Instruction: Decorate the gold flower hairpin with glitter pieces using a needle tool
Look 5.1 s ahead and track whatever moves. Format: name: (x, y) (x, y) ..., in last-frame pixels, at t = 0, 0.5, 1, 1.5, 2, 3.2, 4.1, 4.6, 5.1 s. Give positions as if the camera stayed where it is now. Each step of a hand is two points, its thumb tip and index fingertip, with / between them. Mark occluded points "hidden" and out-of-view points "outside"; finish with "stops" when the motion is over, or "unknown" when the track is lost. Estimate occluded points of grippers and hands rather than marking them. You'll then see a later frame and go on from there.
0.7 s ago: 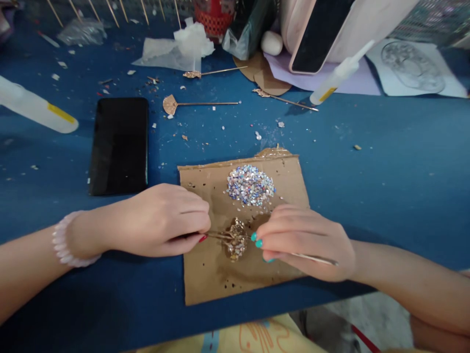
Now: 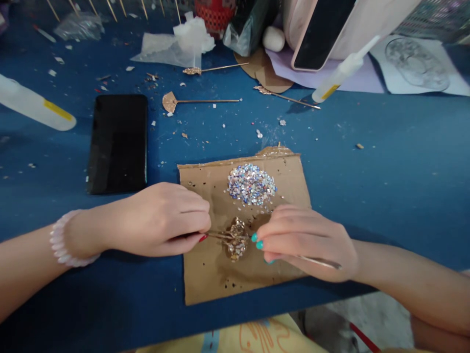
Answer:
thin metal tweezers (needle tool): (295, 255) (295, 254) (313, 235) (292, 214) (292, 215) (295, 217) (293, 215) (293, 216) (296, 221)
right hand: (271, 254)/(264, 257) (272, 254)/(264, 257) (281, 233)/(274, 235) (266, 216)/(267, 219) (270, 212)/(267, 220) (266, 217)/(269, 220) (266, 215)/(267, 219) (268, 214)/(267, 223) (272, 220)/(268, 226)

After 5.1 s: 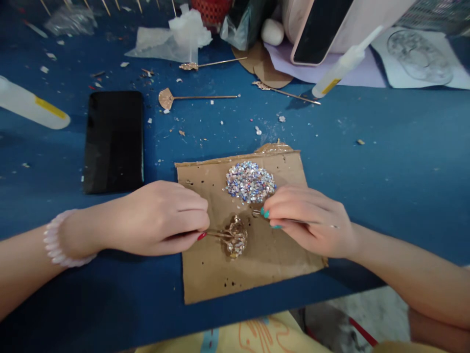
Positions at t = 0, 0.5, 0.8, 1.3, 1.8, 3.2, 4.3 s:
thin metal tweezers (needle tool): (295, 219) (294, 225) (293, 229) (294, 225) (295, 227) (293, 228) (293, 230)

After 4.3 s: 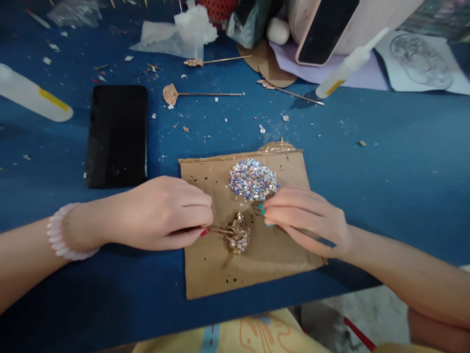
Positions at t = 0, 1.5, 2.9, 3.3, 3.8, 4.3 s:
thin metal tweezers (needle tool): (297, 227) (295, 234) (294, 213) (303, 207) (301, 205) (299, 210)
right hand: (276, 213)/(265, 222) (268, 221)/(263, 225) (264, 218)/(263, 211) (270, 208)/(272, 208) (270, 208)/(275, 209) (269, 208)/(274, 213)

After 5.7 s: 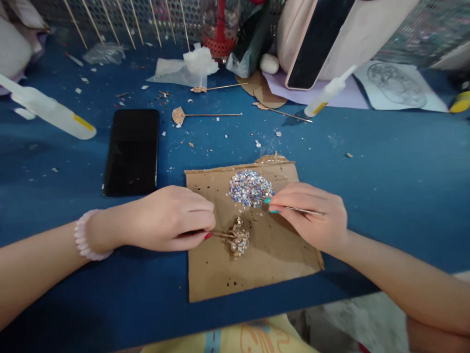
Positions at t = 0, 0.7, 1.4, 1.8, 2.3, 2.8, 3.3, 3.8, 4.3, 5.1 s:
thin metal tweezers (needle tool): (292, 208) (284, 205) (286, 199) (289, 196) (285, 194) (287, 200) (287, 197) (288, 193) (286, 199) (289, 193)
right hand: (270, 200)/(269, 210) (273, 199)/(258, 200) (278, 191)/(263, 193) (279, 188)/(264, 189) (276, 189)/(262, 190) (275, 195)/(263, 196) (277, 192)/(264, 194) (279, 189)/(267, 191) (276, 193)/(264, 198) (279, 186)/(268, 192)

